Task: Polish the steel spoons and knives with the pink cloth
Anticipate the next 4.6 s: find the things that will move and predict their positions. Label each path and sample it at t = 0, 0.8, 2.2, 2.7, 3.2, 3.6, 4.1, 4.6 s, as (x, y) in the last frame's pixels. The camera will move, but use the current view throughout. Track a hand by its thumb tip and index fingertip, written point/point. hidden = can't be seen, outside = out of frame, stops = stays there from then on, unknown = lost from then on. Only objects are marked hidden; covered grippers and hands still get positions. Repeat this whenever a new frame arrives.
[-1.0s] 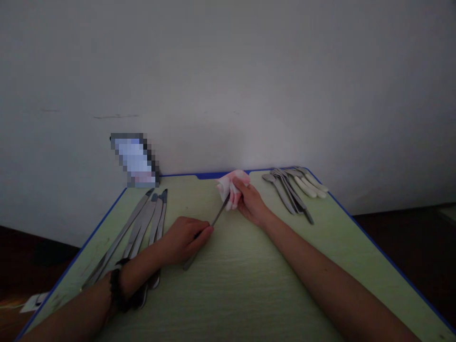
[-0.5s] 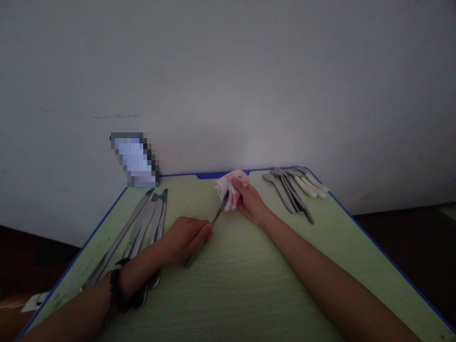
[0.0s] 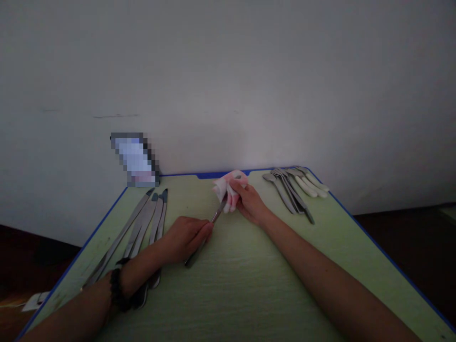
steel table knife: (215, 219) (215, 219) (215, 219) (215, 213) (217, 213) (220, 208) (221, 193) (223, 194)
left hand: (212, 226)/(203, 242) (214, 232)/(199, 242) (213, 232)/(199, 242) (213, 227)/(203, 238) (211, 232)/(203, 238) (211, 228)/(210, 232) (203, 202)/(205, 211) (207, 207)/(211, 216)
right hand: (231, 179)/(228, 192) (230, 180)/(226, 189) (230, 180)/(226, 188) (226, 185)/(225, 199) (229, 182)/(226, 189) (237, 175)/(234, 181) stops

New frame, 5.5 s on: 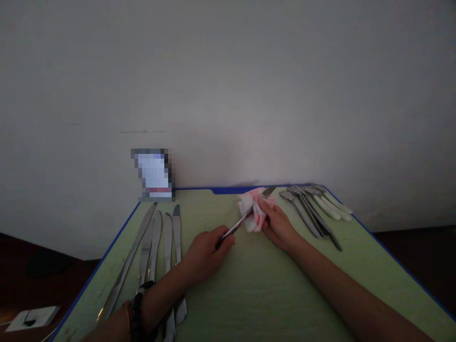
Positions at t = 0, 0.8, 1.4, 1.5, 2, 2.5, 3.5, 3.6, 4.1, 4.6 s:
pink and white cloth: (255, 207) (258, 205) (258, 205) (258, 205) (257, 207) (259, 203) (263, 199) (262, 199) (262, 201) (265, 199)
left hand: (233, 237)/(227, 249) (235, 244)/(231, 251) (236, 246)/(226, 257) (236, 246)/(226, 257) (235, 245)/(225, 257) (233, 243)/(235, 236) (231, 245)/(238, 222) (231, 246)/(238, 222) (231, 251)/(242, 227) (232, 243)/(239, 228)
right hand: (259, 199)/(254, 203) (261, 199)/(254, 203) (262, 196)/(257, 199) (262, 196)/(257, 199) (259, 199)/(254, 201) (263, 193)/(259, 197) (276, 186)/(268, 187) (272, 188)/(268, 188) (262, 194)/(260, 195) (279, 185)/(267, 188)

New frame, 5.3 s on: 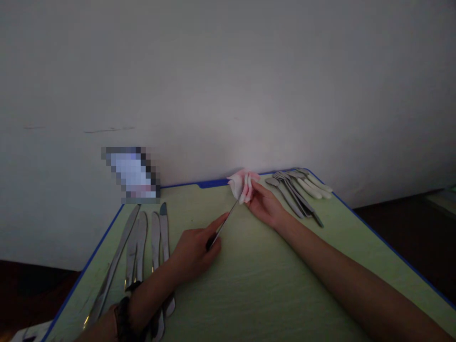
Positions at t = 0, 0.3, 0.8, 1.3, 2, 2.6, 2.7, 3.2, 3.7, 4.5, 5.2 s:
pink and white cloth: (243, 186) (247, 187) (245, 189) (249, 186) (248, 188) (247, 190) (247, 190) (251, 185) (238, 197) (244, 186) (258, 187)
left hand: (217, 238)/(225, 212) (216, 239)/(226, 214) (221, 235)/(228, 223) (220, 235)/(224, 232) (220, 234)/(223, 236) (220, 234)/(225, 234) (220, 234)/(225, 234) (221, 235)/(226, 233) (221, 233)/(225, 230) (217, 226)/(222, 216) (220, 230)/(227, 219)
right hand: (250, 180)/(248, 178) (254, 177)/(252, 176) (252, 176)/(246, 179) (256, 175)/(251, 176) (250, 181)/(253, 176) (248, 181)/(252, 176) (248, 182)/(251, 176) (256, 175)/(252, 176) (241, 187)/(238, 195) (252, 179)/(250, 180) (263, 177)/(261, 179)

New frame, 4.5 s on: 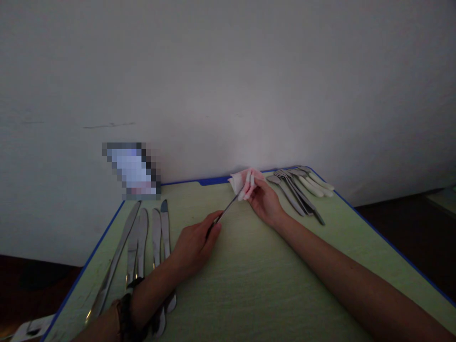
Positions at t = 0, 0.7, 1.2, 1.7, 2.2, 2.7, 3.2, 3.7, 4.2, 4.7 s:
steel table knife: (230, 204) (235, 211) (235, 210) (231, 209) (237, 214) (238, 207) (235, 202) (235, 214) stops
pink and white cloth: (245, 183) (259, 184) (257, 185) (255, 185) (253, 186) (244, 193) (239, 195) (245, 188) (246, 193) (248, 194)
left hand: (218, 224)/(223, 213) (221, 227)/(228, 216) (220, 227)/(224, 214) (217, 226)/(223, 211) (216, 241)/(229, 231) (225, 242)/(218, 239) (220, 233)/(218, 227) (219, 248)/(225, 251) (223, 250)/(232, 237) (226, 240)/(233, 236)
right hand: (253, 177)/(252, 178) (264, 175)/(262, 176) unknown

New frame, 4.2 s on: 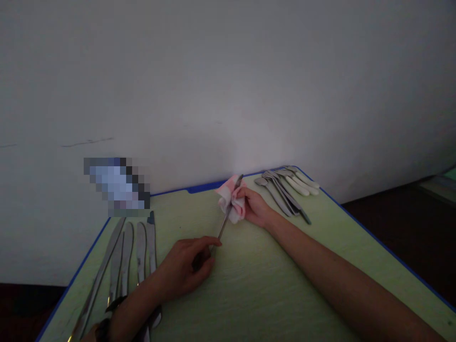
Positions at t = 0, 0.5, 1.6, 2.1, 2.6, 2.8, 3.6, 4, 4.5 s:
steel table knife: (225, 220) (223, 221) (217, 220) (215, 222) (215, 222) (214, 225) (213, 226) (214, 228) (215, 231)
pink and white cloth: (232, 198) (233, 199) (224, 201) (222, 199) (222, 200) (221, 201) (220, 201) (221, 200) (223, 197)
left hand: (210, 258)/(219, 243) (212, 247)/(220, 242) (212, 245)/(215, 252) (214, 253)/(216, 254) (214, 255)/(211, 258) (214, 253)/(213, 256) (214, 251)/(214, 253) (216, 254)/(211, 257) (215, 256)/(212, 257)
right hand: (235, 195)/(235, 193) (238, 198)/(238, 199) (230, 205)/(228, 200) (228, 197)/(226, 193) (228, 197)/(226, 193) (227, 198)/(226, 194) (229, 195)/(226, 195) (227, 192)/(225, 194) (228, 188)/(227, 191)

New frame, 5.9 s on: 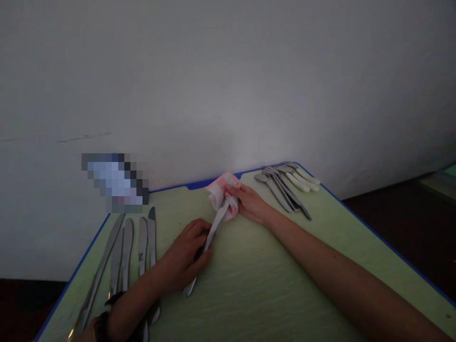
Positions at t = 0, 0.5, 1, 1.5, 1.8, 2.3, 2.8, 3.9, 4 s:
steel table knife: (211, 235) (210, 235) (210, 235) (208, 236) (207, 237) (213, 231) (217, 223) stops
left hand: (210, 249)/(213, 252) (209, 251)/(207, 259) (213, 246)/(209, 256) (213, 244)/(212, 254) (212, 243)/(213, 254) (212, 248)/(210, 254) (210, 248)/(211, 248) (214, 247)/(210, 253) (214, 247)/(209, 253)
right hand: (226, 187)/(226, 189) (231, 179)/(232, 186) (230, 181)/(230, 189) (225, 193)/(226, 207) (223, 199)/(225, 211) (225, 189)/(224, 192) (231, 179)/(231, 181) (226, 185)/(227, 188) (226, 185)/(227, 188)

